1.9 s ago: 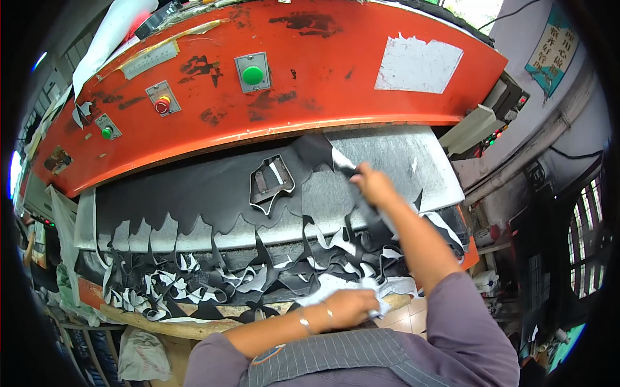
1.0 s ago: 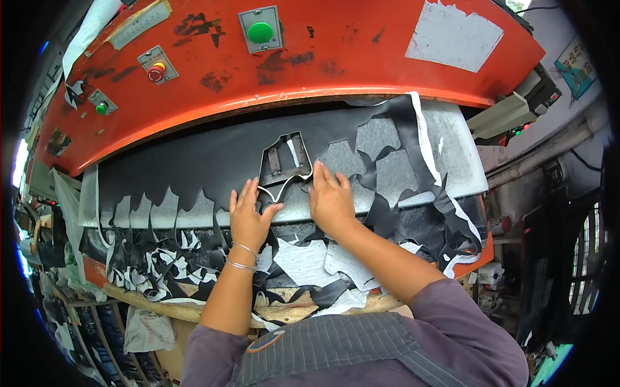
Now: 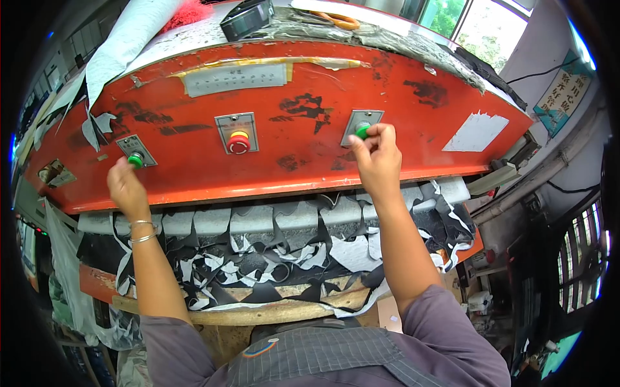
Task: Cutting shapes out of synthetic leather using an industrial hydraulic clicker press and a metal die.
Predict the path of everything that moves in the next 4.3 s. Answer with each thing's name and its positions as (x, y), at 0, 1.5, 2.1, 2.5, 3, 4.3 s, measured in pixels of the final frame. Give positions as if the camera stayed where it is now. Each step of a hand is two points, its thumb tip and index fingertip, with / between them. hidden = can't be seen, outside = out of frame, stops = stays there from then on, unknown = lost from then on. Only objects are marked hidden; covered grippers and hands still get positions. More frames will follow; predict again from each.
metal cutting die: hidden (349, 197) (297, 182) (295, 186) (300, 191) (300, 191)
left hand: (120, 159)/(131, 166) (350, 223)/(325, 181) (321, 240)/(308, 223) (293, 210)/(270, 191) (284, 210)/(259, 188) (290, 321)/(284, 305)
right hand: (353, 137)/(369, 133) (340, 205)/(350, 184) (285, 203)/(297, 182) (319, 203)/(322, 183) (317, 207)/(325, 186) (310, 319)/(313, 306)

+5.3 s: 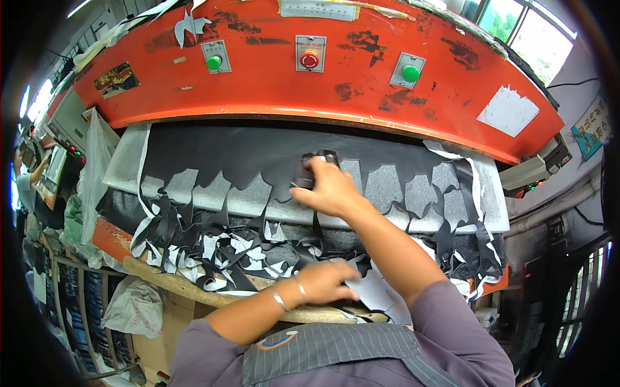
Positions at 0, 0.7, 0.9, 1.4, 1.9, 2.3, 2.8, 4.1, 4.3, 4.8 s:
metal cutting die: (319, 168) (298, 167) (298, 166) (278, 193) (286, 181) (291, 173) (297, 166) (254, 149) (255, 145) (236, 161)
sliding press table with white cutting board: (295, 229) (295, 229) (294, 227) (262, 237) (283, 231) (293, 220) (288, 233) (288, 233) (281, 232) (262, 225)
left hand: (356, 296)/(357, 279) (290, 199)/(269, 177) (292, 202)/(270, 179) (173, 134)/(170, 142) (283, 328)/(283, 307) (288, 323)/(287, 307) (283, 218)/(262, 178) (248, 183)/(232, 155) (248, 180)/(232, 152) (213, 157)/(206, 140)
right hand: (295, 193)/(312, 167) (318, 201)/(328, 177) (318, 202)/(329, 178) (439, 116)/(475, 102) (291, 332)/(295, 304) (308, 325)/(308, 309) (281, 194)/(296, 162) (272, 182)/(286, 162) (271, 181)/(285, 159) (316, 129)/(349, 115)

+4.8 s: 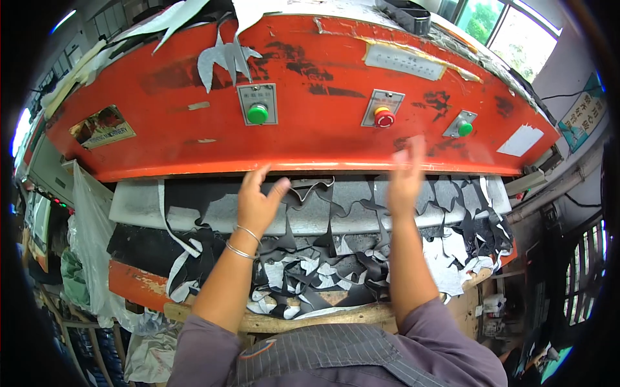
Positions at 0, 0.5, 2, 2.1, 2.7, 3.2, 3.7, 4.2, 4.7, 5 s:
metal cutting die: (312, 187) hidden (330, 193) (290, 182) (269, 174) (269, 168) (264, 181) (259, 194) (253, 207) (271, 172)
sliding press table with white cutting board: (315, 240) (315, 240) (315, 240) (315, 240) (315, 240) (295, 239) (294, 247) (293, 254) (277, 247) (279, 242)
white-backed leather cutout: hidden hidden (331, 216) (355, 286) hidden hidden (343, 287) stops
left hand: (287, 184)/(269, 166) (293, 275)/(278, 277) (326, 239)/(327, 233) (337, 301)/(339, 294) (267, 208)/(246, 188) (262, 207)/(244, 186) (294, 142)/(287, 148) (242, 322)/(235, 320) (240, 323)/(234, 319) (256, 232)/(244, 196)
right hand: (398, 155)/(416, 140) (386, 229)/(401, 206) (320, 213)/(333, 189) (287, 203)/(303, 177) (294, 203)/(305, 181) (291, 204)/(302, 177) (500, 127)/(518, 133) (288, 342)/(282, 320) (275, 327)/(280, 309) (257, 202)/(273, 172)

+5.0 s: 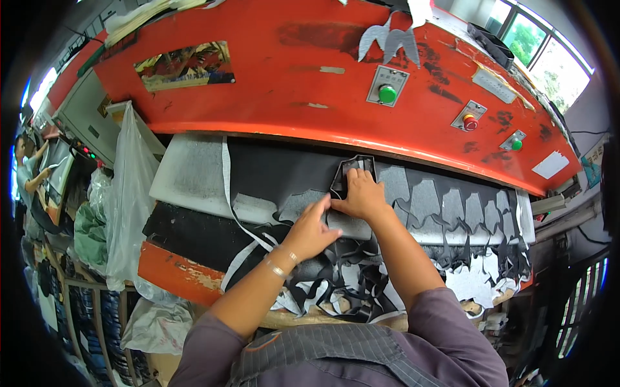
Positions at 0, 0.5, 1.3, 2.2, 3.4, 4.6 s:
metal cutting die: (354, 174) (356, 188) (305, 160) hidden (295, 187) (270, 166)
sliding press table with white cutting board: (339, 242) (339, 242) (339, 242) (339, 242) (320, 244) (295, 234)
white-backed leather cutout: hidden (363, 230) hidden (369, 279) stops
left hand: (338, 233)/(326, 195) (346, 230)/(353, 224) (293, 194)/(280, 167) (411, 204)/(405, 194) (267, 311)/(259, 310) (304, 289)/(317, 278)
right hand: (335, 202)/(352, 173) (348, 210)/(361, 183) (323, 197)/(337, 175) (547, 186)/(548, 184) (305, 210)/(308, 181) (285, 191)/(280, 185)

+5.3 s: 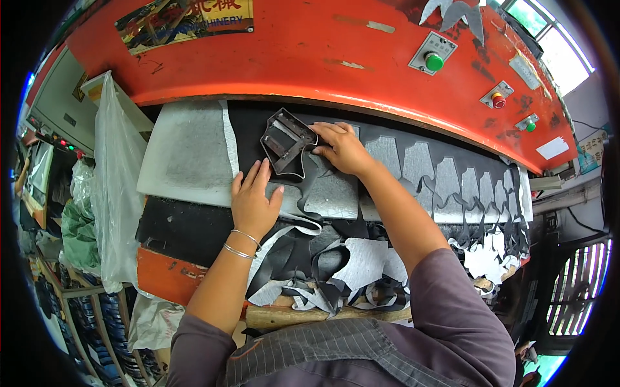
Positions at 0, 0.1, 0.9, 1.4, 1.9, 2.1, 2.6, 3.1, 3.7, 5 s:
metal cutting die: (288, 142) (287, 142) (280, 149) (285, 161) (271, 155) (268, 151) (264, 158) (260, 149) (270, 152) hidden
left hand: (278, 190)/(265, 161) (278, 189)/(265, 161) (246, 176)/(231, 147) (243, 182)/(230, 156) (241, 182)/(225, 151) (237, 173)/(221, 140) (233, 180)/(214, 147) (234, 177)/(218, 142) (236, 160)/(232, 132) (475, 170)/(457, 171)
right hand: (316, 151)/(311, 126) (315, 149)/(310, 125) (316, 155)/(313, 128) (268, 143)/(274, 138) (292, 144)/(301, 137) (294, 175)/(310, 137) (266, 169)/(271, 159) (287, 153)/(272, 138) (298, 179)/(317, 150) (550, 167)/(542, 172)

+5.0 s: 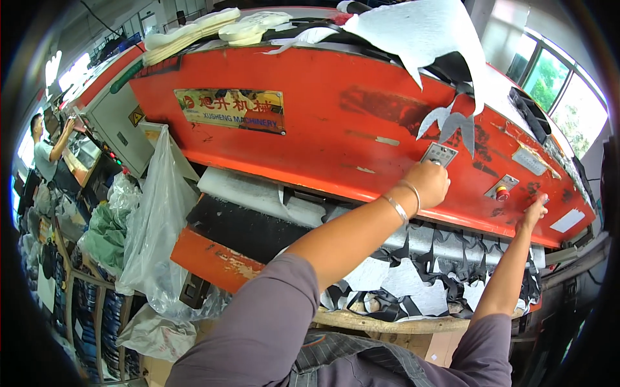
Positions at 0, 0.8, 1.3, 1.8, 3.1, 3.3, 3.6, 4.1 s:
metal cutting die: hidden (303, 195) (296, 186) (330, 210) (470, 222) stops
sliding press table with white cutting board: (368, 252) (356, 252) (429, 255) stops
bunch of white-backed leather cutouts: hidden hidden hidden hidden (406, 258) (377, 257) (363, 270) (348, 251)
black leather cutout: hidden hidden hidden hidden (496, 268) (513, 266) (494, 276) (530, 265)
left hand: (447, 181)/(436, 185) (303, 297)/(297, 299) (300, 222)/(282, 198) (333, 237)/(308, 195) (397, 264)/(398, 258) (376, 247)/(373, 242) (366, 274)/(352, 256) (336, 255)/(329, 243)
right hand: (545, 195)/(543, 206) (310, 221)/(310, 207) (313, 210)/(316, 202) (331, 243)/(338, 238) (497, 276)/(499, 275) (512, 269)/(508, 276) (492, 283)/(497, 283) (526, 268)/(524, 266)

